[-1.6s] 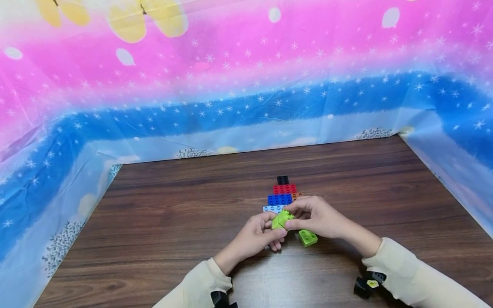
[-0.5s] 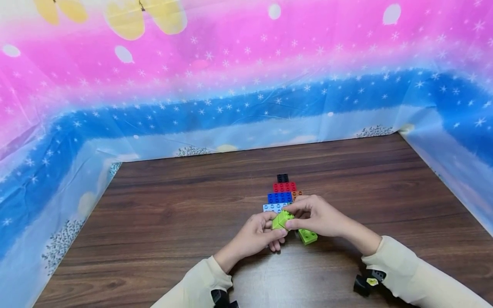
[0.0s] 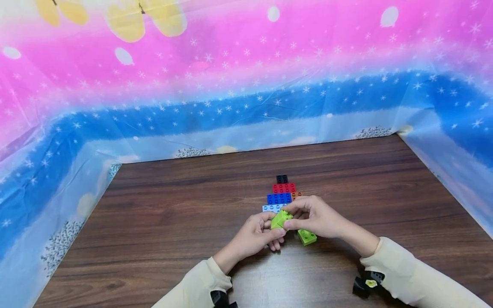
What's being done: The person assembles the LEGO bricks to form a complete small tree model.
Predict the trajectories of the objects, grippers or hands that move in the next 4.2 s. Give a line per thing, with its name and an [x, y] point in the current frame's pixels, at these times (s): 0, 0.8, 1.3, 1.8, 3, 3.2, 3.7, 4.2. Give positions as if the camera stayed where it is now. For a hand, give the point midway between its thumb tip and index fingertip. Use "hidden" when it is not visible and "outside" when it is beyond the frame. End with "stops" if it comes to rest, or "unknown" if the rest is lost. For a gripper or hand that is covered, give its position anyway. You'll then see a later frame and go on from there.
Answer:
right hand: [277, 215] [276, 215] [277, 218] [277, 218] [277, 217] [279, 220] [293, 236] [301, 242]

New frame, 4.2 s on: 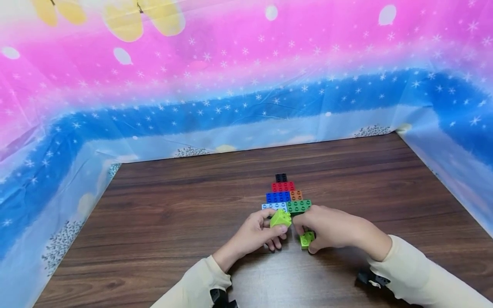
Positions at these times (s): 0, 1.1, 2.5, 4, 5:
lime green square brick: [307, 240] [292, 215] [290, 215] stops
right hand: [299, 240] [284, 215] [283, 215] stops

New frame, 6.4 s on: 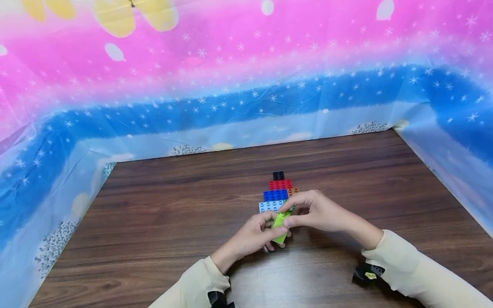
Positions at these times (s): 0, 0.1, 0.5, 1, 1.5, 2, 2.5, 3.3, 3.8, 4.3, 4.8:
lime green square brick: [278, 238] [278, 238] [277, 237] [275, 239] [274, 239] [274, 240] [265, 230] stops
lime green square brick: [280, 228] [280, 228] [280, 226] [280, 230] [278, 228] [279, 230] [272, 222] stops
light blue long brick: [270, 206] [270, 206] [270, 206] [270, 206] [269, 208] [272, 210] [277, 192] [272, 203] stops
left hand: [280, 222] [280, 222] [279, 220] [280, 223] [279, 222] [280, 222] [277, 214] [277, 217] [277, 211] stops
right hand: [276, 215] [276, 211] [290, 199] [287, 203] [276, 213] [277, 214] [280, 194] [276, 204] stops

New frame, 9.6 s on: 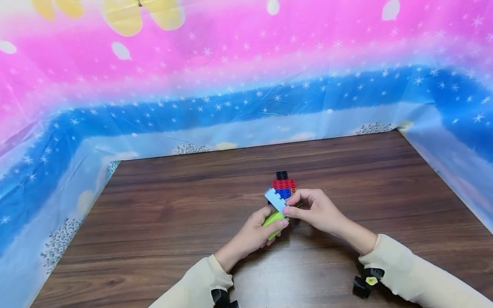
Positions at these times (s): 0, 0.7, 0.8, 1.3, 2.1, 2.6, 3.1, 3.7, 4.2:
dark green long brick: hidden hidden hidden [302, 207] [303, 214] [296, 212] stops
right hand: [280, 207] [280, 209] [280, 209] [289, 201] [290, 212] [280, 209] stops

